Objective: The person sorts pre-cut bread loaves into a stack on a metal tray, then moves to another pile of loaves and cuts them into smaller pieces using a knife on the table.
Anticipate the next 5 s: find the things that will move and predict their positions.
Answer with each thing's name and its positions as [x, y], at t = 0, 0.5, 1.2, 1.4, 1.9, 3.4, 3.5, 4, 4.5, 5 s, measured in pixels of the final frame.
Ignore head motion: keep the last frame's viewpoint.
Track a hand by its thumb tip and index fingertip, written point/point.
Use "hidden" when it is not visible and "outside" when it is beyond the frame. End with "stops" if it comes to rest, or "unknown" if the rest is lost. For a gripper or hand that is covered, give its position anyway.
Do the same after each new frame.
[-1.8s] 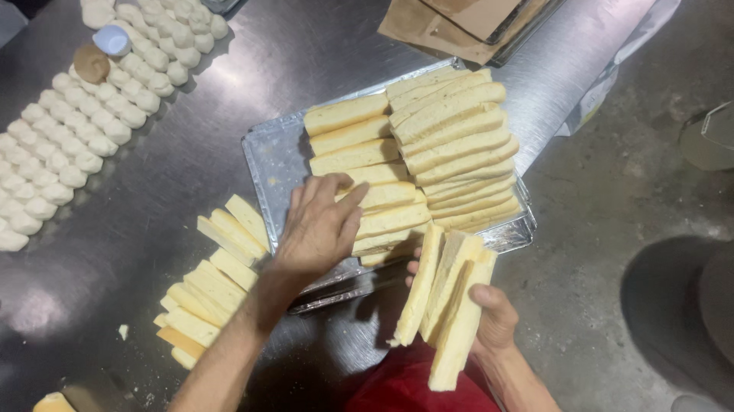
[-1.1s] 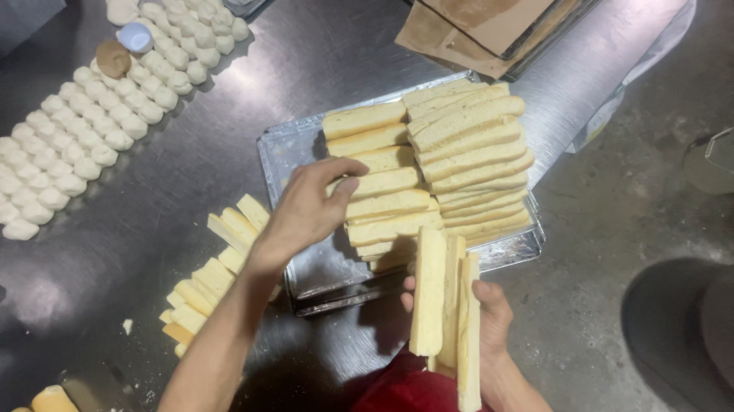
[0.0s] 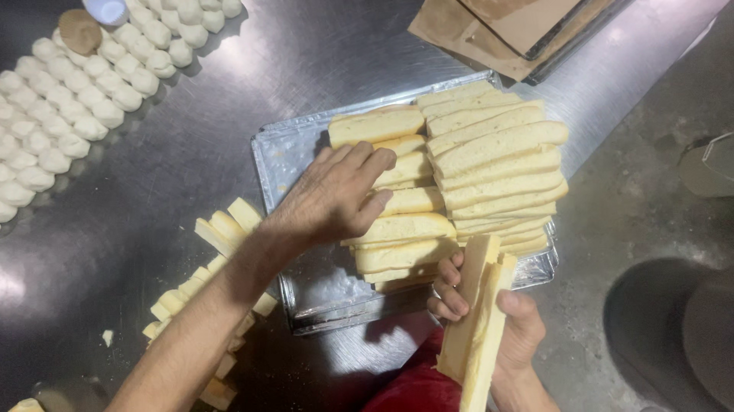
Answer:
bunch of bread slices: [478, 318] [457, 306] [437, 297] [440, 293] [428, 273] [446, 284] [449, 292] [440, 282] [376, 158] [393, 153]
left hand: [375, 187]/[382, 167] [377, 179]/[396, 164] [359, 165]/[379, 128] [351, 164]/[379, 133] [396, 194]/[393, 155] [360, 200]/[364, 199] [368, 146]/[358, 102] [395, 150]/[388, 99] [355, 171]/[363, 145] [372, 163]/[376, 122]
right hand: [511, 297]/[458, 260] [476, 283]/[448, 247] [436, 269]/[417, 240] [438, 269]/[421, 240] [440, 245]/[415, 230] [452, 242]/[406, 210] [457, 239]/[414, 227] [477, 235]/[434, 218] [445, 257]/[385, 234] [473, 283]/[414, 266]

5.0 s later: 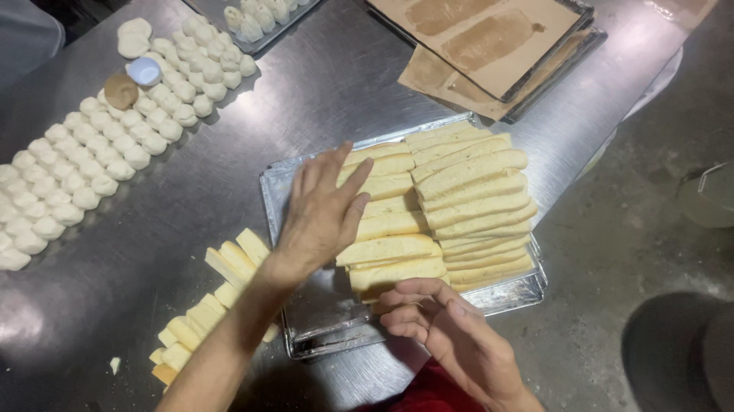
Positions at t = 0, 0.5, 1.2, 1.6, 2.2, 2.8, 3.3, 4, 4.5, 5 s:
bunch of bread slices: [209, 315] [209, 315] [209, 315] [221, 342] [233, 348] [424, 355] [471, 305] [480, 305] [484, 303] [486, 304]
bunch of bread slices with golden crust: [177, 349] [177, 349] [177, 349] [190, 384] [200, 396] [204, 385] stops
left hand: [364, 199]/[367, 164] [353, 218]/[333, 162] outside [206, 400]/[195, 397] outside [348, 280]/[345, 234] [454, 341]/[418, 285] [396, 257]/[399, 241] [394, 274]/[398, 261] [400, 260]/[404, 242]
right hand: [451, 304]/[400, 291] [358, 203]/[351, 172] [208, 334]/[238, 290] [188, 374]/[221, 343] [192, 379]/[230, 321] [412, 377]/[392, 329] [476, 302]/[457, 274] [525, 291]/[475, 268] [527, 291]/[479, 269] [530, 292]/[481, 269]

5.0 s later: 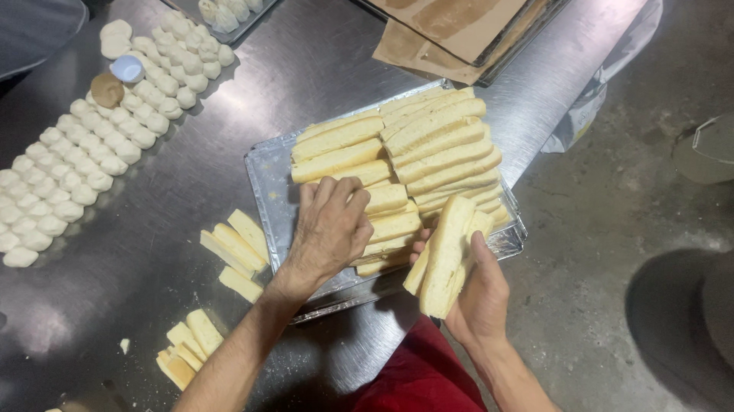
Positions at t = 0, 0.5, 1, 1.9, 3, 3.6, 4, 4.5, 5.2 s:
bunch of bread slices: [448, 255] [439, 262] [456, 256] [444, 246] [470, 249] [457, 249] [350, 195] hidden hidden
left hand: [362, 217]/[364, 199] [392, 278]/[389, 256] [350, 247]/[340, 211] [379, 168]/[332, 121] [342, 208]/[352, 180] [389, 245]/[371, 197] [335, 220]/[336, 181] [307, 208]/[312, 178] [181, 371]/[192, 351]
right hand: [482, 234]/[438, 220] [452, 242]/[423, 225] [459, 244]/[442, 222] [437, 236]/[434, 222] [491, 219]/[448, 206] [496, 220]/[448, 199] [435, 235]/[428, 195] [326, 230]/[330, 176] [167, 345]/[189, 339]

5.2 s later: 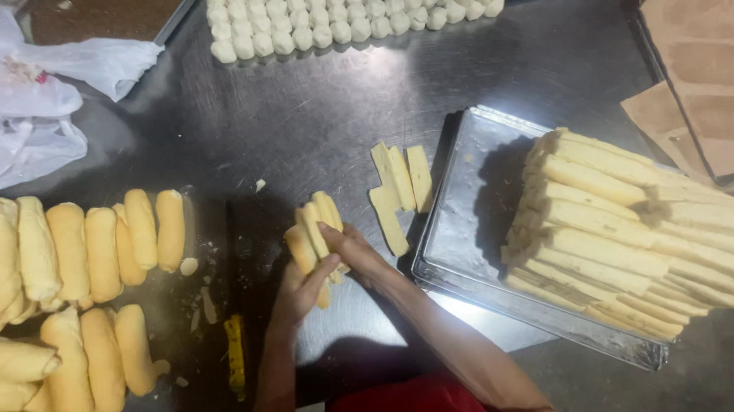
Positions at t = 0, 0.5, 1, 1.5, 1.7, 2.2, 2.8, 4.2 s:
bunch of bread slices with golden crust: [315, 238] [402, 248] outside outside outside outside outside outside
single bread slice: hidden [376, 247] [617, 229] [731, 274] [718, 272] outside outside hidden
left hand: [332, 257]/[334, 242] [397, 273]/[384, 227] [614, 255]/[637, 188] [703, 285]/outside [693, 284]/[715, 246] outside [660, 198]/[652, 188] outside
right hand: [321, 222]/[323, 225] [410, 258]/[391, 227] outside/[655, 320] outside outside outside outside/[730, 303] outside

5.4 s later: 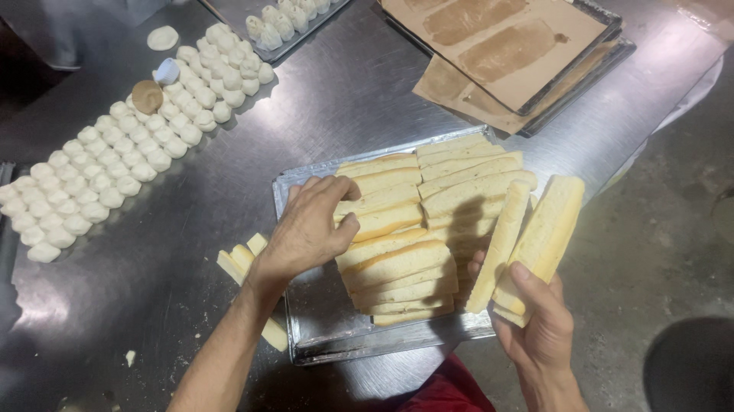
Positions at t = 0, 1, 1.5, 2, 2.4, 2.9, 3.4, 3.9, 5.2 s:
bunch of bread slices with golden crust: [526, 246] [494, 239] [529, 248] [530, 239] [510, 231] [484, 217] [544, 194] [519, 173] hidden
single bread slice: [499, 246] [441, 225] [380, 170] [392, 170] [383, 169] [368, 168] hidden hidden hidden
left hand: [353, 220]/[354, 201] [431, 276]/[423, 214] [352, 185]/[366, 158] [382, 179]/[391, 163] [419, 214]/[411, 186] [447, 266]/[445, 221] [359, 189]/[358, 163] [366, 196]/[370, 167] [232, 302]/[186, 305]
right hand: [517, 267]/[499, 232] [473, 276]/[461, 237] [507, 278]/[492, 242] [508, 271]/[495, 239] [527, 245]/[483, 216] [480, 249]/[454, 203] [537, 216]/[516, 172] [514, 207]/[487, 158] [266, 291]/[249, 228]

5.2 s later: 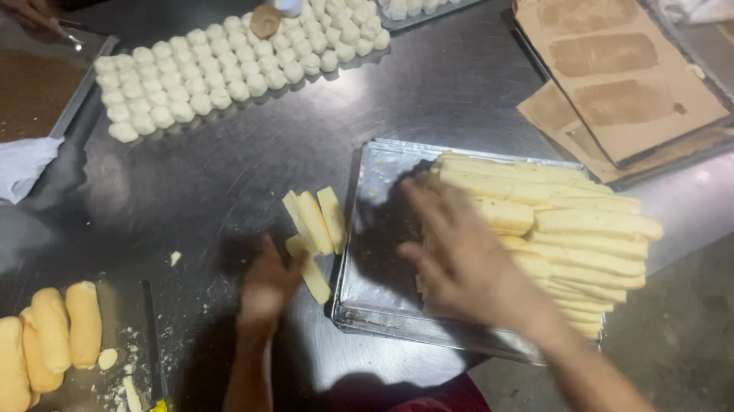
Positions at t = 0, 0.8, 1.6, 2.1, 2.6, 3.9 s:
small bunch of bread slices: [314, 221] [296, 233] [372, 353] [420, 263] [507, 290] [622, 305]
single bread slice: [309, 270] [245, 255] [568, 244] [568, 244] hidden hidden
left hand: [309, 247]/[261, 234] [237, 260]/[261, 253] [479, 249]/[484, 215] [400, 280]/[403, 276] [488, 252]/[496, 216] [619, 288]/[598, 270]
right hand: [403, 253]/[405, 187] [292, 260]/[310, 213] [365, 311]/[366, 255] [432, 271]/[418, 243] [521, 285]/[517, 260] [639, 269]/[631, 232]

